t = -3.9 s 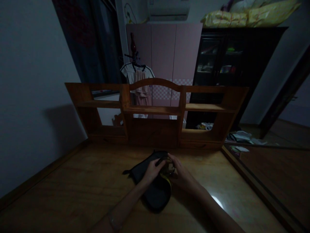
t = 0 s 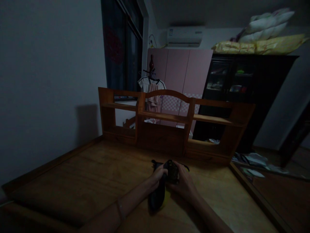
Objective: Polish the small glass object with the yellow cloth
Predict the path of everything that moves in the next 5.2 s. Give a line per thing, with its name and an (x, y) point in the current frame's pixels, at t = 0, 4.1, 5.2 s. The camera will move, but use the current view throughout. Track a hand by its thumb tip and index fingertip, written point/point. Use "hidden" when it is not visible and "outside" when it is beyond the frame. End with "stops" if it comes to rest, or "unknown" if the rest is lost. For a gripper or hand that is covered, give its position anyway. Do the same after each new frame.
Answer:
yellow and dark grey cloth: (159, 184) (182, 177) (182, 178)
left hand: (169, 174)/(170, 169) (169, 163)/(172, 172) (174, 168)/(173, 171)
right hand: (170, 182)/(173, 163) (181, 166)/(175, 167) (179, 173)/(176, 168)

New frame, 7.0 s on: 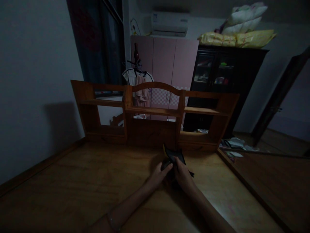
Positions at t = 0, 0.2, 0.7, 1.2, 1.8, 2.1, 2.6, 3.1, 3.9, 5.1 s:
left hand: (172, 164)/(171, 165) (171, 163)/(174, 169) (167, 158)/(173, 164) (165, 157)/(171, 166) (169, 161)/(173, 168) (168, 159)/(174, 168) (165, 157)/(172, 165) (166, 158)/(172, 164) (165, 158)/(171, 171) (164, 161)/(172, 168)
right hand: (175, 164)/(170, 159) (175, 165)/(171, 162) (174, 165)/(171, 163) (174, 168)/(169, 161) (175, 166)/(172, 165) (176, 165)/(173, 167) (175, 163)/(173, 163) stops

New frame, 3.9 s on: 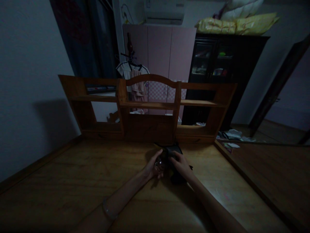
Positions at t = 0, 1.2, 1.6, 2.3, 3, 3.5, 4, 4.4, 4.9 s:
left hand: (162, 151)/(168, 164) (161, 154)/(169, 161) (164, 156)/(170, 164) (164, 156)/(170, 165) (167, 157)/(163, 149) (169, 161)/(164, 150) (171, 164)/(169, 151) (170, 164)/(169, 152) (169, 162)/(167, 152)
right hand: (170, 157)/(168, 156) (174, 156)/(170, 155) (172, 160)/(169, 155) (174, 158)/(174, 158) (172, 160)/(169, 153) (172, 160)/(171, 154) (174, 162)/(172, 152) (174, 161)/(170, 153) (173, 160)/(169, 151)

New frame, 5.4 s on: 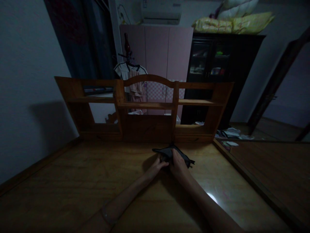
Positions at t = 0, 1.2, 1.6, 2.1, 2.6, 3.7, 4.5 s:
small round glass ashtray: (166, 162) (165, 159) (164, 158) (162, 159) (162, 159) (163, 156) (166, 157)
left hand: (168, 163)/(166, 153) (164, 157)/(168, 155) (162, 161)/(164, 150) (163, 163)/(166, 154) (166, 165)/(167, 153) (166, 160)/(168, 153) (164, 153)/(168, 153)
right hand: (172, 161)/(168, 150) (172, 153)/(171, 150) (174, 151)/(174, 149) (169, 156)/(168, 151) (171, 158)/(170, 146) (176, 155)/(171, 149) (171, 157)/(170, 148)

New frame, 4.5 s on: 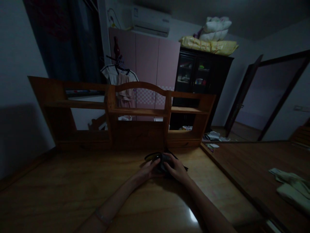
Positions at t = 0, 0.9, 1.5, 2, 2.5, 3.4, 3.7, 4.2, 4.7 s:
yellow and dark grey cloth: (166, 162) (167, 163) (166, 164) (166, 163) (165, 163) (164, 164) (164, 164) (166, 164) (162, 167)
left hand: (159, 160)/(162, 159) (161, 162)/(163, 162) (161, 166)/(163, 161) (162, 169)/(164, 161) (157, 158)/(162, 162) (162, 167)/(163, 161) (162, 167)/(164, 161) (162, 166)/(164, 162) (161, 164)/(160, 157)
right hand: (166, 163)/(165, 154) (165, 164)/(163, 159) (163, 168)/(162, 159) (162, 167)/(162, 159) (161, 169)/(161, 160) (162, 167)/(161, 158) (164, 164)/(160, 154) (164, 163)/(163, 159) (165, 169)/(161, 155)

